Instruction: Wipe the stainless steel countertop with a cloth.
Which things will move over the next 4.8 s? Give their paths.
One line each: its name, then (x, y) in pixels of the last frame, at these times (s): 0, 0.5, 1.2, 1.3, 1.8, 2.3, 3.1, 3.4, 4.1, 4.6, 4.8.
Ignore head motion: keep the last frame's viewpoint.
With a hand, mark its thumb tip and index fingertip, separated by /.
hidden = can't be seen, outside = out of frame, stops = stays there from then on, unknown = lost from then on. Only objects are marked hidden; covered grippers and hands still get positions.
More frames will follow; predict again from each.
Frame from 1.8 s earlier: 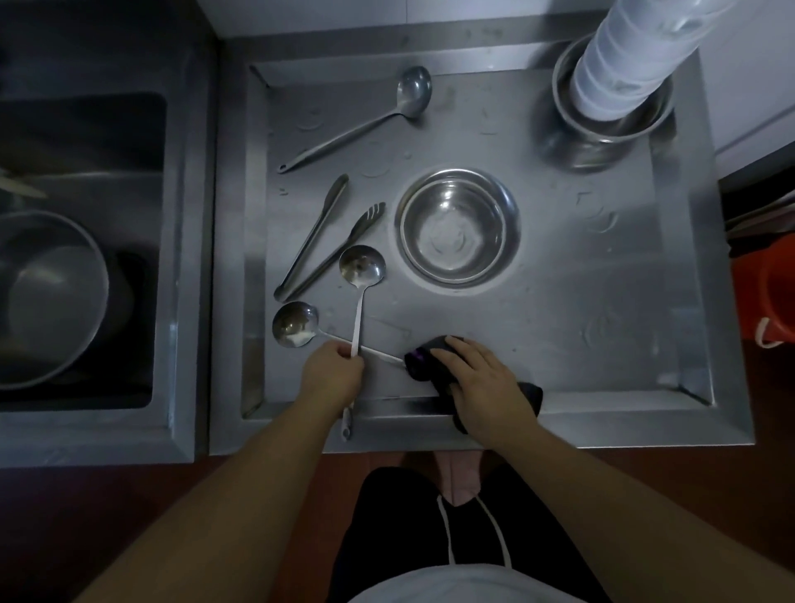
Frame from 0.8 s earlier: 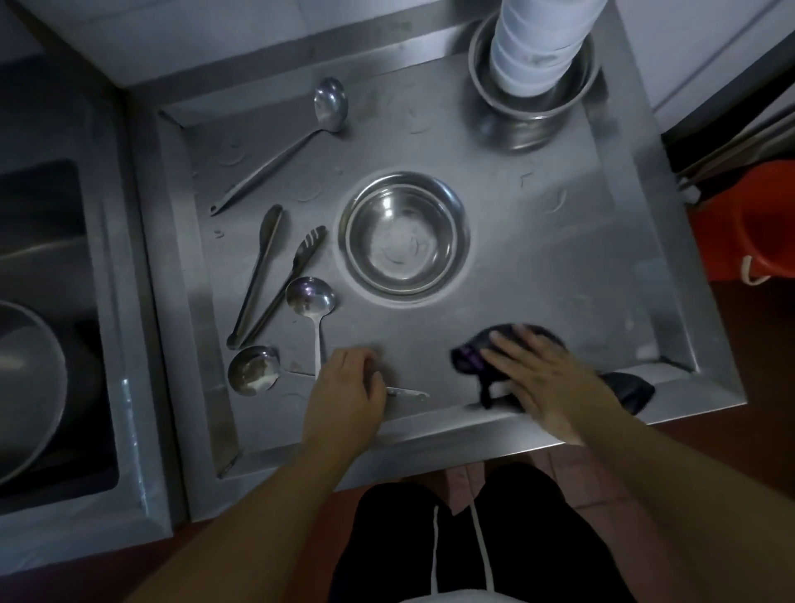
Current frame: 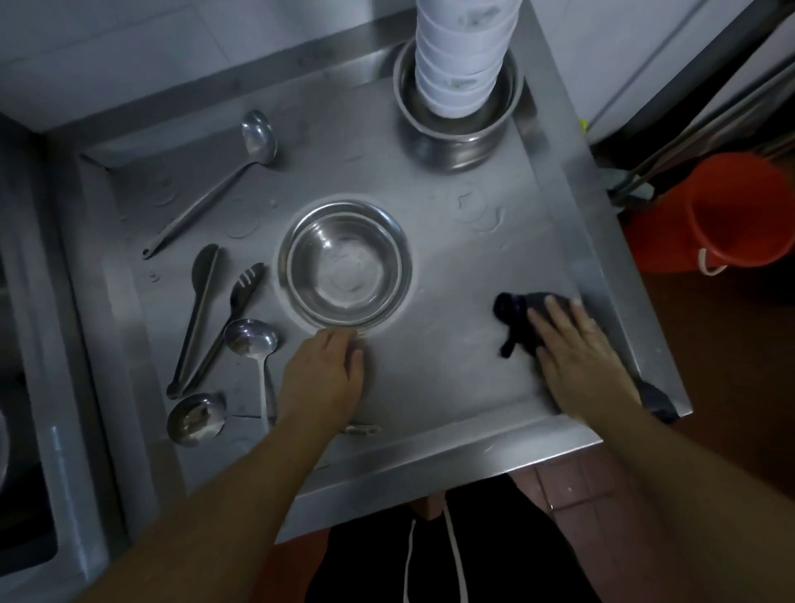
dark gray and purple cloth: (565, 342) (477, 298) (446, 219) (439, 211) (334, 120) (353, 109) (522, 276) (467, 277) (541, 274) (521, 215) (520, 214)
steel pot with a stack of white bowls: (460, 77) (460, 77) (460, 77) (460, 77) (460, 77) (460, 77) (460, 77) (460, 77) (460, 77) (457, 61) (454, 62)
left hand: (353, 353)/(348, 336) (379, 315)/(371, 293) (356, 297)/(353, 283) (356, 285)/(353, 276) (305, 249)/(309, 244) (300, 241)/(307, 240) (359, 292)/(359, 288) (369, 295)/(366, 292) (405, 264)/(398, 261) (429, 127)/(419, 132) (413, 137)/(399, 135)
right hand: (540, 351)/(532, 312) (445, 314)/(426, 286) (418, 236)/(398, 210) (407, 227)/(390, 199) (312, 136)/(305, 96) (337, 121)/(335, 80) (508, 288)/(484, 258) (446, 290)/(434, 252) (523, 287)/(514, 248) (497, 219)/(494, 187) (496, 219)/(493, 186)

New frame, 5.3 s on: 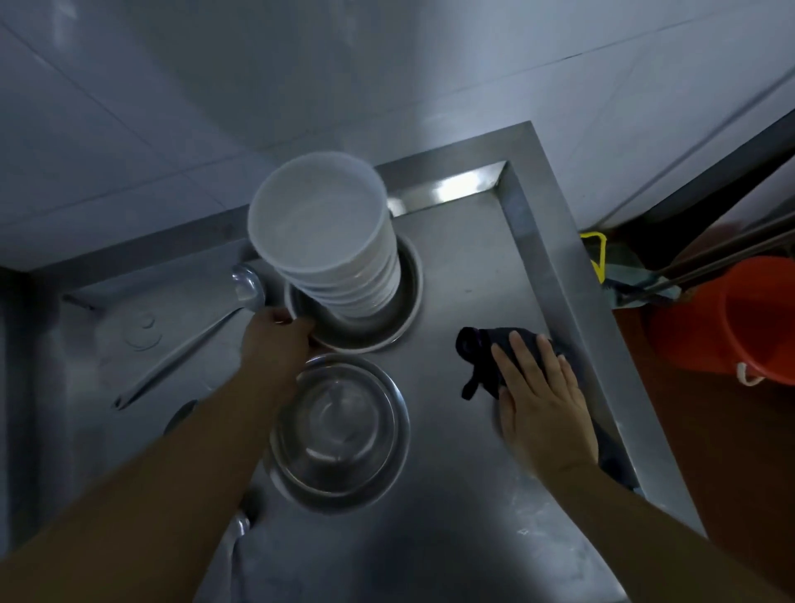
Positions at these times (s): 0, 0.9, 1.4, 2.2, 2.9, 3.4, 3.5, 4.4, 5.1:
dark gray and purple cloth: (528, 379) (460, 255) (505, 352) (549, 491) (322, 280) (314, 295) (322, 324) outside outside
steel pot with a stack of white bowls: (344, 264) (311, 276) (333, 266) (456, 217) stops
left hand: (313, 323)/(311, 324) (284, 330)/(275, 332) (295, 330)/(297, 315) (408, 281)/(402, 267) (187, 368)/(199, 358) (169, 386)/(178, 376) (179, 391)/(190, 381) (303, 505)/(317, 501) outside
right hand: (510, 389)/(506, 346) (445, 275)/(431, 241) (487, 365)/(481, 325) (514, 508)/(509, 458) (322, 283)/(331, 245) (328, 295)/(324, 257) (339, 323)/(331, 287) outside/(411, 577) outside/(547, 548)

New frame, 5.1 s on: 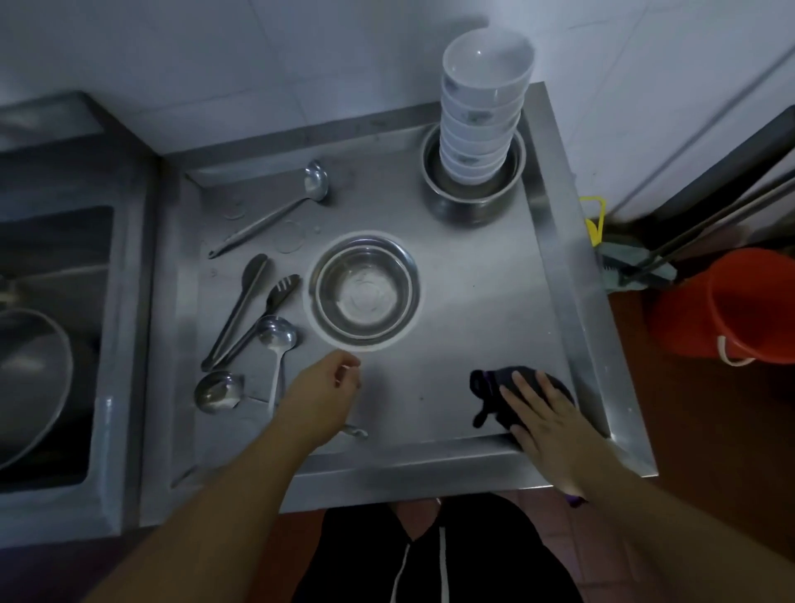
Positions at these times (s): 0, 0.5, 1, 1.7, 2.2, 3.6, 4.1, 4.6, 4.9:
dark gray and purple cloth: (528, 404) (503, 413) stops
steel ladle: (276, 370) (276, 370) (268, 383) (314, 361) (469, 318) (470, 308) stops
steel ladle: (258, 402) (258, 402) (258, 402) (258, 402) (258, 402) (256, 403) (255, 399) (357, 356) (458, 333)
left hand: (350, 367)/(360, 366) (283, 430)/(289, 430) (202, 429)/(212, 417) (237, 395)/(246, 392) (331, 374)/(338, 367) (184, 437)/(198, 425) (164, 447)/(175, 443) (225, 398)/(237, 391) (277, 387)/(288, 376)
right hand: (519, 420)/(512, 383) (410, 408)/(417, 388) (275, 394)/(275, 406) (318, 387)/(310, 385) (470, 337)/(463, 328) (287, 400)/(294, 400) (284, 407)/(283, 409) (366, 377)/(352, 367) (452, 354)/(448, 346)

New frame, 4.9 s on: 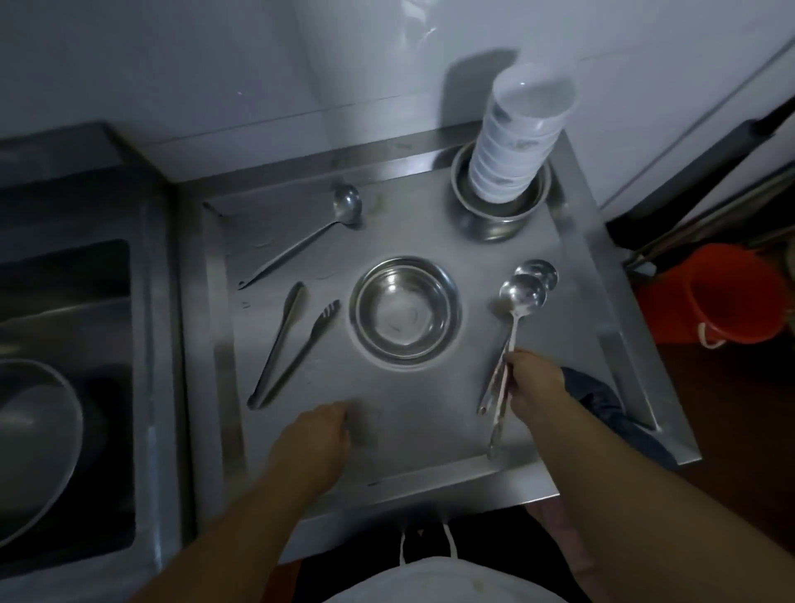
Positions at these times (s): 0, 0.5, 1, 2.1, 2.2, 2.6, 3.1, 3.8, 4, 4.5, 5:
steel ladle: (511, 346) (518, 322) (515, 323) (517, 314) stops
steel tongs: (291, 346) (291, 346) (291, 346) (295, 335) (296, 335) (315, 324) (496, 343) (504, 358) stops
left hand: (342, 419)/(345, 406) (356, 424)/(356, 413) (357, 450)/(358, 441) (291, 378)/(264, 360) (290, 376)/(267, 364) (311, 367)/(291, 368) (493, 377)/(467, 370) (501, 393)/(477, 371) (475, 380)/(450, 371) (289, 308)/(277, 298) (270, 257)/(274, 249)
right hand: (503, 366)/(500, 359) (508, 345)/(504, 338) (520, 334)/(515, 327) (469, 373)/(474, 363) (467, 384)/(471, 376) (500, 380)/(494, 372) (579, 370)/(573, 363) (570, 360)/(565, 352) (532, 355)/(526, 349) (403, 339)/(399, 335) (377, 322)/(377, 317)

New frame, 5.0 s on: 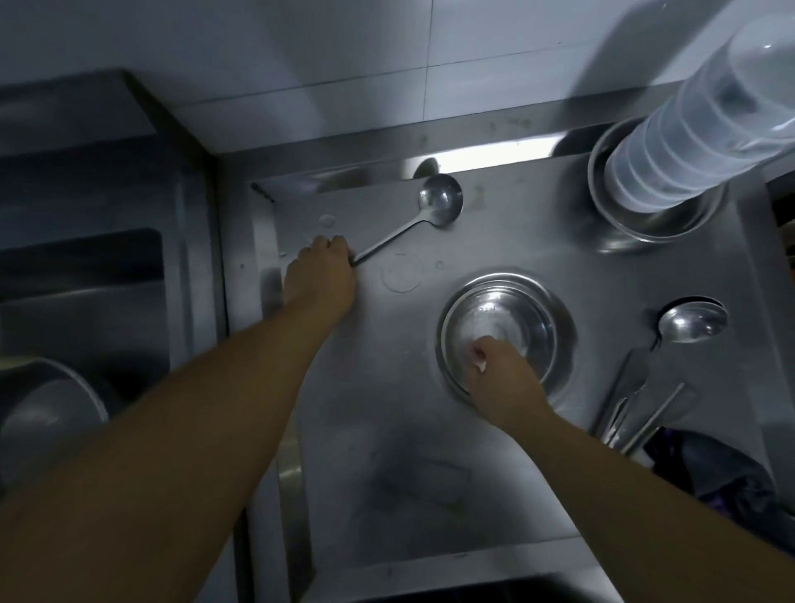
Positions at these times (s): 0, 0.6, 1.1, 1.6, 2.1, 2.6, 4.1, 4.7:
dark gray and purple cloth: (720, 479) (720, 479) (720, 479) (727, 493) (701, 477) (693, 481) (419, 393) (445, 544)
steel ladle: (397, 231) (423, 253) (644, 373) (670, 375) (650, 368) (638, 369) stops
left hand: (339, 264)/(341, 251) (388, 289)/(392, 293) (604, 420)/(611, 429) (643, 424)/(640, 431) (622, 436)/(620, 424) (608, 456)/(601, 442) (250, 498)/(274, 481) (259, 477)/(275, 471)
right hand: (473, 360)/(469, 350) (515, 389)/(507, 384) (723, 447)/(718, 454) (783, 481)/(769, 471) (753, 519)/(736, 475) (711, 527)/(705, 470) (408, 421)/(411, 378) (445, 573)/(415, 534)

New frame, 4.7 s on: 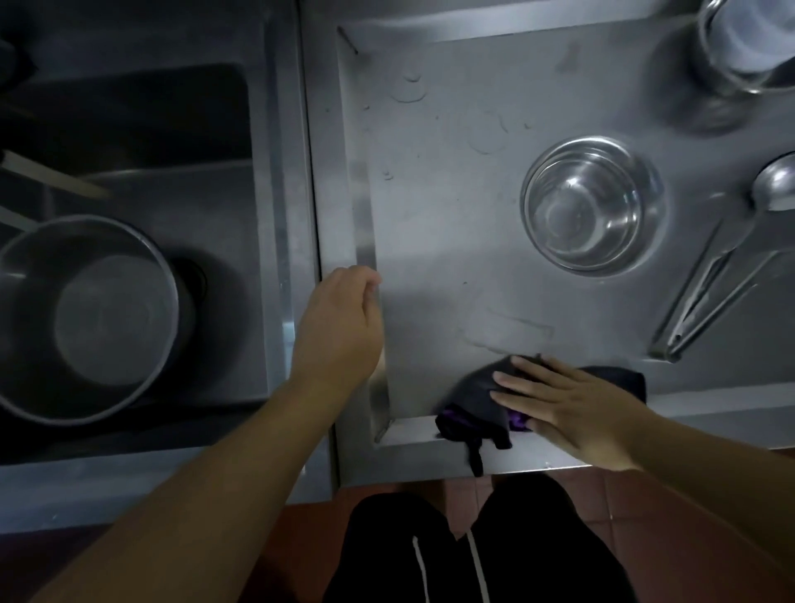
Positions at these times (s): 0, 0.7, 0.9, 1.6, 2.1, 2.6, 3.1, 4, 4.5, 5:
dark gray and purple cloth: (522, 400) (443, 269) (460, 174) (487, 48) (500, 94) (398, 154) (461, 92) (480, 367) (530, 447) outside
left hand: (364, 287)/(377, 287) (359, 250)/(366, 252) (378, 233)/(384, 240) (403, 158)/(393, 144) (384, 152)/(381, 155) (342, 151)/(342, 155) (360, 165)/(358, 170) (396, 309)/(393, 297) (439, 389)/(435, 359) (787, 449)/(732, 397)
right hand: (529, 418)/(496, 384) (428, 278)/(413, 243) (460, 190)/(449, 152) (460, 65)/(486, 24) (480, 94)/(495, 81) (374, 171)/(358, 121) (447, 94)/(442, 67) (451, 378)/(435, 339) (504, 450)/(482, 423) outside/(738, 356)

